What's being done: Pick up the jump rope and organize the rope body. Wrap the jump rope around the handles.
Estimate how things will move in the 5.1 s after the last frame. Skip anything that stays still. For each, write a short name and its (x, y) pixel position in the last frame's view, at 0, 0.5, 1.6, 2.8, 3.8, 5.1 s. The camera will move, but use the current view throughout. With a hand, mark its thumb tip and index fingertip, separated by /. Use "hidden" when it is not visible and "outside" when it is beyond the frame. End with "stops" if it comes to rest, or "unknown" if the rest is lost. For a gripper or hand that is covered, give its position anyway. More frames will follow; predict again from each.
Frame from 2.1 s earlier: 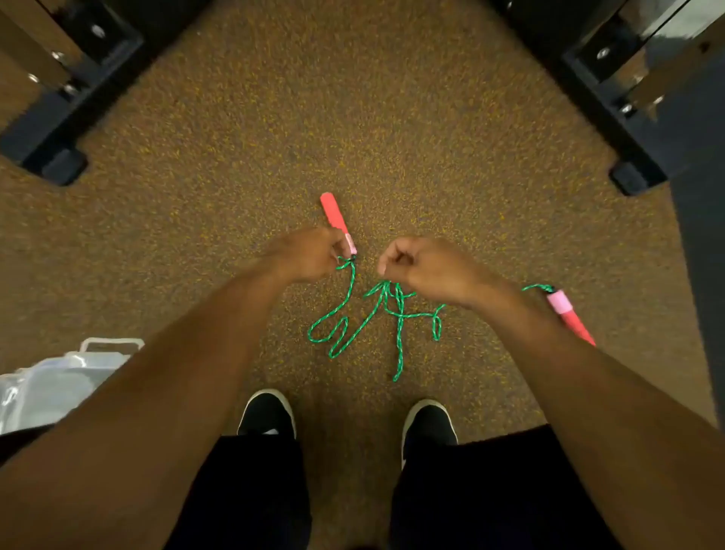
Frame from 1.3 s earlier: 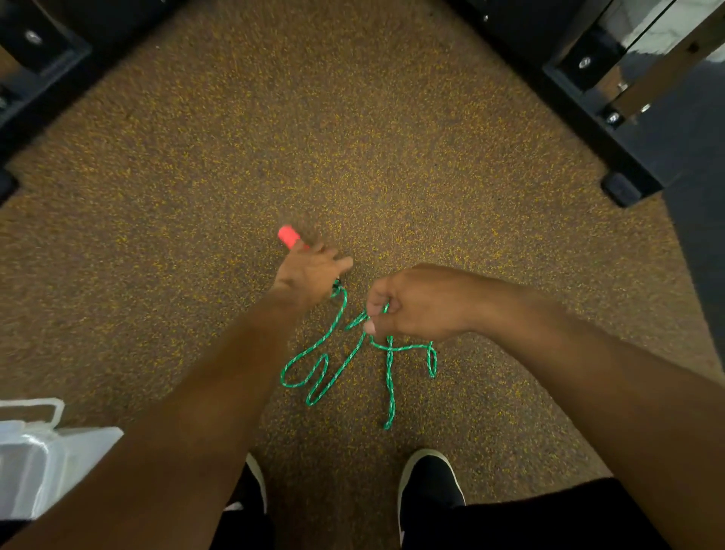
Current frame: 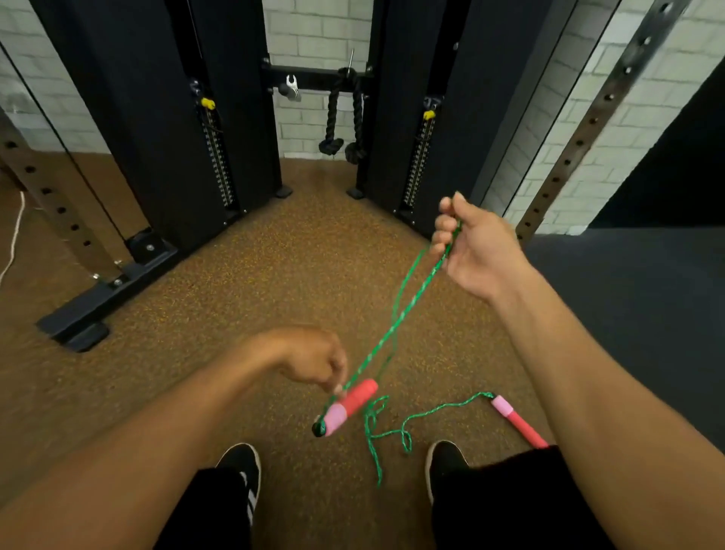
green jump rope with red and pink handles: (379, 346) (420, 322) (436, 294) (392, 264) (394, 264) (444, 222)
left hand: (341, 381)/(347, 372) (402, 203)/(414, 249) (405, 368)/(406, 364) (318, 128)/(339, 129) (311, 131)/(334, 137) (345, 199)/(358, 222)
right hand: (446, 201)/(434, 211) (380, 226)/(381, 253) (438, 185)/(416, 192) (376, 307)/(376, 332) (389, 436)/(364, 421) (511, 240)/(503, 260)

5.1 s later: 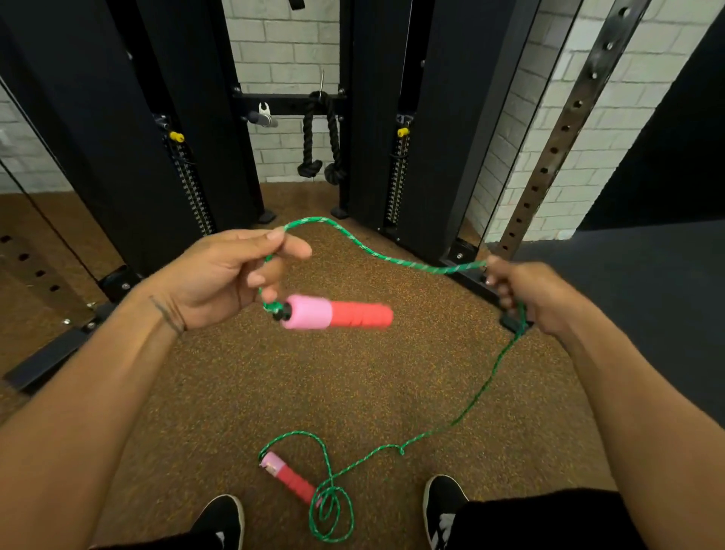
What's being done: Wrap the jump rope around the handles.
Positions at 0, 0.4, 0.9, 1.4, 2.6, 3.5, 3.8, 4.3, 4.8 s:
green jump rope with red and pink handles: (391, 260) (359, 338) (351, 326) (317, 315) (325, 323) (342, 326) (349, 320) (327, 321) (337, 352)
left hand: (288, 237)/(305, 261) (354, 248)/(377, 270) (349, 241)/(378, 243) (332, 293)/(345, 236) (348, 291)/(374, 271) (375, 274)/(405, 267) (368, 299)/(389, 249) (355, 294)/(371, 253) (387, 315)/(415, 302)
right hand: (484, 261)/(479, 282) (368, 281)/(357, 295) (380, 277)/(375, 288) (354, 312)/(352, 323) (372, 307)/(374, 324) (387, 264)/(378, 280) (363, 293)/(353, 312) (356, 323)/(353, 337) (407, 243)/(404, 259)

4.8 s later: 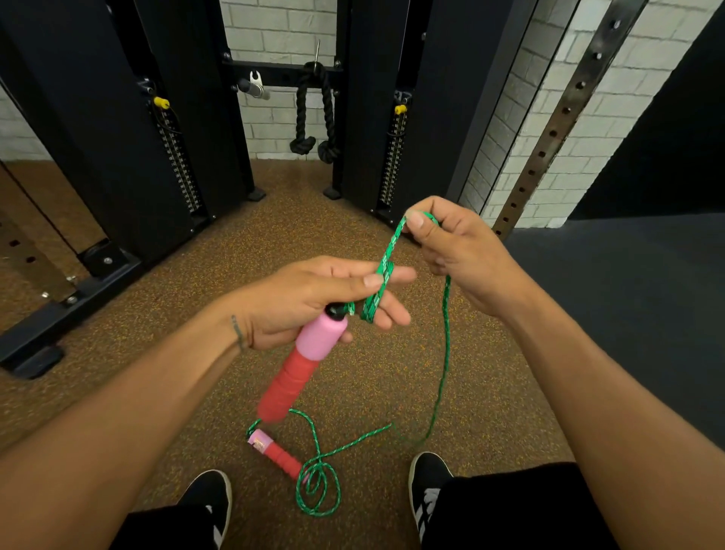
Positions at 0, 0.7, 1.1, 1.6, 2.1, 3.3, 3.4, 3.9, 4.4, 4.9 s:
green jump rope with red and pink handles: (330, 324) (326, 299) (314, 278) (328, 319) (332, 313) (322, 323) (325, 324) (336, 318) (334, 299) (313, 272)
left hand: (383, 287)/(412, 276) (374, 252)/(407, 239) (342, 225)/(357, 204) (386, 275)/(411, 278) (385, 272)/(412, 258) (366, 305)/(392, 282) (374, 300)/(396, 291) (385, 284)/(416, 262) (375, 246)/(407, 232) (334, 225)/(355, 224)
right hand: (405, 215)/(402, 231) (374, 264)/(366, 284) (348, 301)/(338, 323) (387, 240)/(391, 254) (395, 223)/(391, 246) (394, 241)/(400, 264) (397, 230)/(400, 254) (407, 221)/(402, 244) (372, 280)/(366, 302) (355, 313)/(348, 332)

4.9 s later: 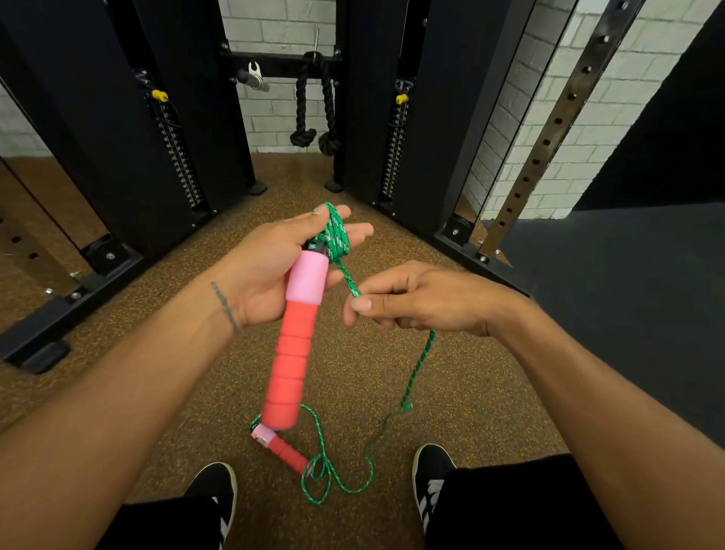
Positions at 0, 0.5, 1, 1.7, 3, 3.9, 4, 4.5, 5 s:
green jump rope with red and pink handles: (313, 263) (327, 311) (327, 311) (329, 302) (310, 306) (286, 234) (269, 226) (279, 241) (314, 296)
left hand: (333, 215)/(355, 215) (377, 294)/(396, 289) (386, 277)/(408, 271) (378, 266)/(410, 254) (367, 269)/(392, 267) (290, 164)/(326, 148) (271, 155)/(310, 141) (282, 175)/(303, 174) (357, 253)/(371, 240)
right hand: (355, 304)/(349, 323) (394, 239)/(393, 253) (392, 239)/(392, 257) (384, 252)/(369, 261) (410, 199)/(399, 221) (387, 236)/(384, 265) (393, 231)/(387, 251) (339, 283)/(332, 314) (341, 303)/(362, 314)

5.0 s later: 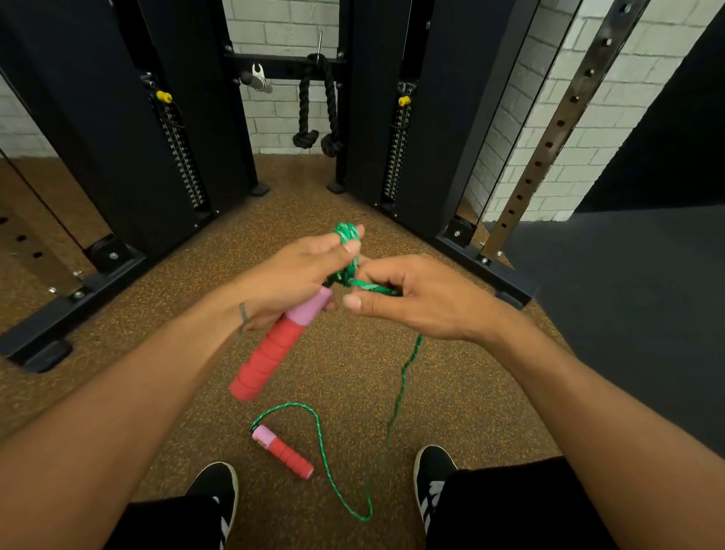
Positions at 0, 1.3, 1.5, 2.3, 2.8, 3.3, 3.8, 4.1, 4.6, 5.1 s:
green jump rope with red and pink handles: (318, 295) (326, 287) (322, 275) (316, 274) (319, 298) (321, 303) (324, 301) (318, 283) (303, 265) (316, 299)
left hand: (362, 253)/(375, 240) (373, 240)/(393, 240) (361, 221)/(391, 213) (345, 265)/(365, 207) (374, 278)/(388, 257) (374, 272)/(384, 286) (370, 267)/(404, 261) (362, 239)/(400, 230) (334, 247)/(354, 202) (368, 285)/(389, 263)
right hand: (346, 302)/(366, 313) (378, 259)/(362, 272) (358, 278)/(352, 299) (355, 295)/(345, 308) (384, 250)/(386, 265) (385, 233)/(390, 238) (394, 215)/(383, 241) (378, 230)/(366, 255) (341, 304)/(332, 319) (372, 256)/(376, 270)

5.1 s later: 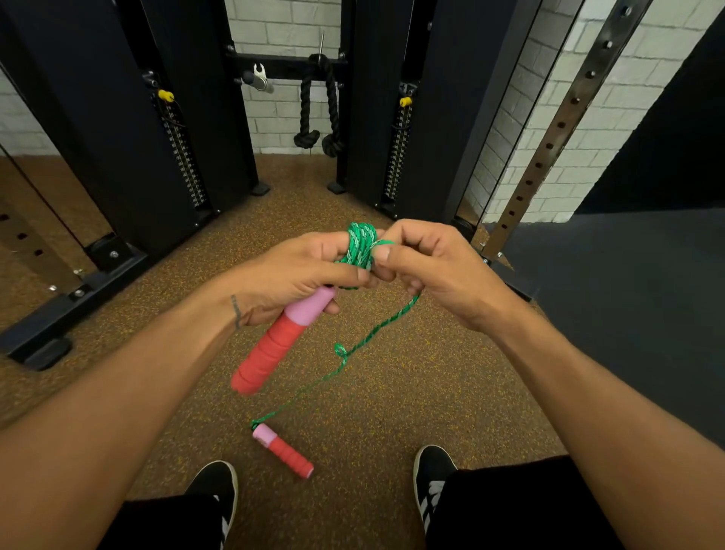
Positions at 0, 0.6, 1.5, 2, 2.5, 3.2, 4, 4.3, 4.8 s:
green jump rope with red and pink handles: (318, 297) (321, 307) (321, 273) (309, 293) (312, 300) (319, 306) (307, 252) (305, 273) (292, 238)
left hand: (371, 283)/(391, 261) (381, 268)/(395, 281) (355, 250)/(381, 215) (360, 292)/(379, 224) (366, 286)/(384, 257) (376, 281)/(403, 273) (331, 190)/(350, 188) (344, 260)/(365, 226) (322, 191)/(354, 196)
right hand: (375, 254)/(379, 268) (385, 242)/(390, 247) (342, 290)/(334, 298) (360, 280)/(367, 298) (385, 250)/(389, 261) (394, 230)/(393, 245) (344, 291)/(337, 316) (362, 290)/(362, 304) (373, 310)/(375, 329)

